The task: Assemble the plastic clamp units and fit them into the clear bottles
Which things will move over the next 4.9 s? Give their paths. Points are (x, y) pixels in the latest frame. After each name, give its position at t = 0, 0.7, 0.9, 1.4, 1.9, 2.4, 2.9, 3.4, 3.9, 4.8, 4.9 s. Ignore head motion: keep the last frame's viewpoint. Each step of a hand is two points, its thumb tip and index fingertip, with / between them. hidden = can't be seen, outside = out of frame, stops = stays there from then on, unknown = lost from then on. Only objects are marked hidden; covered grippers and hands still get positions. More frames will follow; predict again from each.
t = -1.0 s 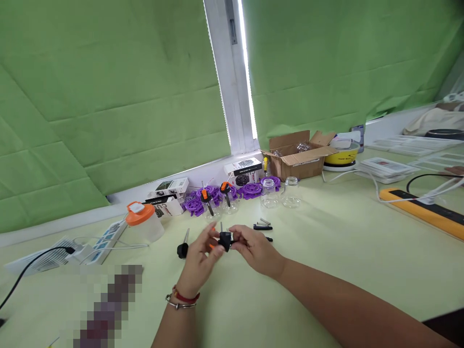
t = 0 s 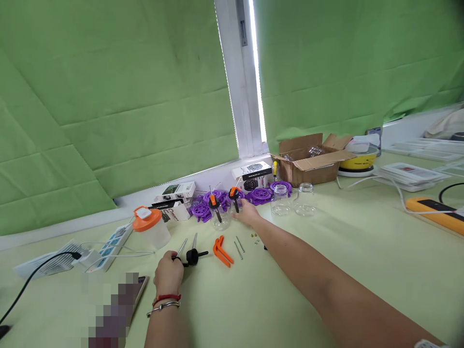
clear plastic bottle: (238, 211) (250, 264) (252, 297) (254, 308) (246, 298) (235, 290) (221, 290) (229, 288) (222, 282) (215, 272) (215, 272)
black pump head with orange lever: (234, 194) (240, 235) (240, 249) (243, 250) (238, 247) (235, 245) (234, 248) (233, 247) (232, 247) (214, 239) (214, 239)
black plastic pump tube: (237, 207) (246, 258) (249, 284) (251, 296) (245, 289) (235, 285) (224, 278) (230, 281) (225, 271) (215, 260) (216, 261)
small brass nozzle tip: hidden (250, 204) (253, 214) (275, 234) (272, 232) (272, 234) (271, 233) (268, 235) (268, 233) (248, 236) (248, 238)
left hand: (178, 259)/(179, 255) (247, 260)/(231, 231) (253, 266)/(246, 245) (242, 263)/(250, 255) (237, 257)/(244, 258) (228, 249)/(244, 251) (225, 244)/(246, 258) (228, 247)/(243, 254) (225, 244)/(240, 253) (207, 241)/(223, 238) (208, 241)/(224, 239)
right hand: (233, 215)/(239, 202) (242, 278)/(249, 254) (255, 278)/(257, 272) (273, 229)/(277, 235) (272, 230)/(268, 229) (271, 234)/(271, 231) (275, 234)/(272, 236) (266, 236)/(267, 237) (270, 236)/(264, 232) (251, 236)/(250, 239) (250, 239)/(250, 241)

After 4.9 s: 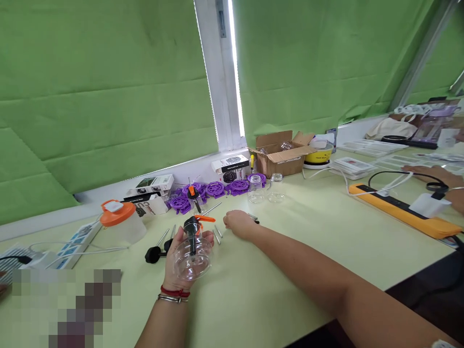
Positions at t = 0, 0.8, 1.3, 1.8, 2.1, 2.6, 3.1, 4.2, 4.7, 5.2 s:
clear plastic bottle: (192, 255) (213, 270) (230, 250) (233, 246) (234, 244) (228, 240) (228, 245) (284, 200) stops
black pump head with orange lever: (191, 225) (201, 230) (198, 234) (205, 248) (200, 246) (199, 247) (200, 252) (194, 248) (197, 249) (199, 249)
black plastic pump tube: (193, 246) (212, 261) (224, 247) (227, 243) (229, 242) (222, 239) (217, 246) (220, 240) (221, 242) (217, 248)
left hand: (186, 229)/(202, 226) (205, 239)/(205, 223) (208, 240)/(202, 226) (200, 227)/(205, 244) (200, 230)/(201, 244) (194, 227)/(201, 242) (200, 228)/(202, 247) (198, 227)/(194, 243) (198, 227)/(194, 245) (197, 229)/(198, 234)
right hand: (228, 226)/(227, 228) (222, 224)/(223, 235) (230, 234)/(225, 231) (231, 268)/(223, 230) (235, 229)/(226, 220) (235, 258)/(223, 222) (241, 248)/(219, 252) (280, 213)/(288, 197) (277, 206)/(288, 189) (220, 252)/(220, 254)

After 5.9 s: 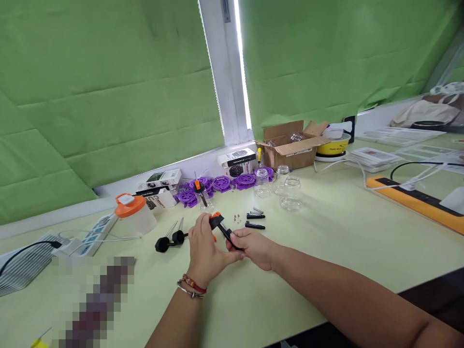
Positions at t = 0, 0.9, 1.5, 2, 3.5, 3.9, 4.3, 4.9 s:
black pump head with orange lever: (216, 221) (210, 225) (213, 227) (216, 229) stops
left hand: (238, 249)/(213, 213) (231, 242)/(211, 218) (236, 244)/(213, 220) (233, 244)/(216, 223) (237, 245)/(217, 228) stops
right hand: (226, 233)/(230, 247) (225, 239)/(226, 249) (228, 239)/(229, 248) (224, 240)/(229, 251) (238, 240)/(234, 247) stops

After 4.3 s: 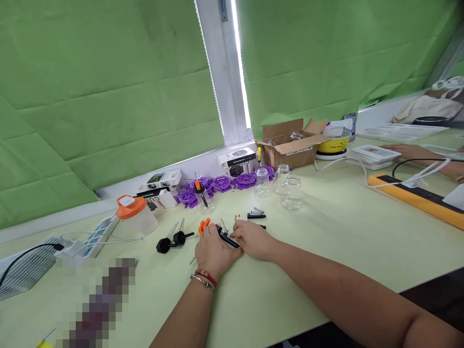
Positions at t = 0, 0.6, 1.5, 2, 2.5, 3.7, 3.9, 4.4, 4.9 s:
black pump head with orange lever: (218, 230) (218, 231) (189, 222) (195, 223) (200, 229) (208, 244) stops
black plastic pump tube: (230, 241) (230, 241) (207, 232) (213, 235) (232, 237) (251, 236) (255, 229) (256, 234) (252, 233)
left hand: (240, 246)/(219, 229) (241, 246)/(220, 230) (217, 233)/(188, 216) (225, 238)/(197, 216) (206, 226)/(200, 223) (247, 244)/(244, 249) stops
right hand: (239, 239)/(232, 244) (241, 238)/(236, 242) (240, 259)/(227, 247) (235, 236)/(233, 228) (236, 241)/(243, 249) (252, 231)/(261, 236) (255, 222)/(263, 227) (259, 237)/(264, 237) (256, 231)/(260, 234)

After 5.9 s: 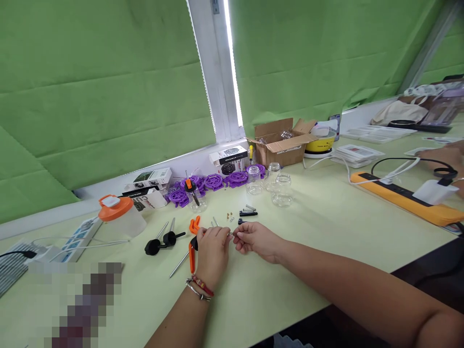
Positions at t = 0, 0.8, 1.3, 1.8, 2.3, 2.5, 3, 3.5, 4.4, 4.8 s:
small white piston rod: (236, 232) (248, 205) (245, 208) (244, 210) (244, 206) (239, 205) (233, 205) (241, 208) (246, 209) (245, 209)
left hand: (228, 234)/(232, 237) (222, 229)/(224, 232) stops
right hand: (235, 234)/(236, 235) (245, 202)/(248, 205) (246, 206)/(242, 209) (246, 209)/(241, 212) (247, 202)/(240, 204) (240, 204)/(235, 205) (237, 204)/(233, 204) (245, 210)/(239, 207) (248, 207)/(244, 207) (248, 208)/(242, 208)

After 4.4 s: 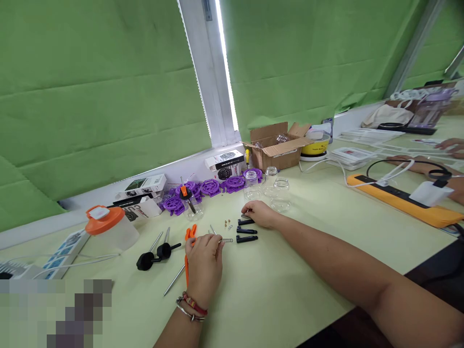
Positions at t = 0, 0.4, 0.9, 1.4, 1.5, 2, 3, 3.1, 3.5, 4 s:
black pump head with orange lever: (187, 258) (187, 258) (187, 258) (198, 253) (195, 254) (196, 255) (227, 246) stops
small white piston rod: (244, 216) (243, 216) (236, 221) (247, 210) (247, 212) (248, 215) hidden hidden hidden hidden
left hand: (221, 242)/(224, 244) (221, 242)/(224, 243) (221, 241)/(224, 242) (194, 238)/(194, 241) (186, 240)/(187, 249) (198, 265)/(195, 261) (228, 254)/(228, 241) (226, 251)/(227, 241) (223, 249)/(225, 240) (220, 246)/(230, 246)
right hand: (246, 213)/(242, 214) (246, 214)/(241, 215) (237, 226)/(233, 223) (251, 211)/(248, 213) (253, 213)/(250, 213) (250, 208)/(248, 209) (225, 257)/(224, 245) (225, 256)/(225, 245) (222, 254)/(223, 247) (232, 262)/(224, 248)

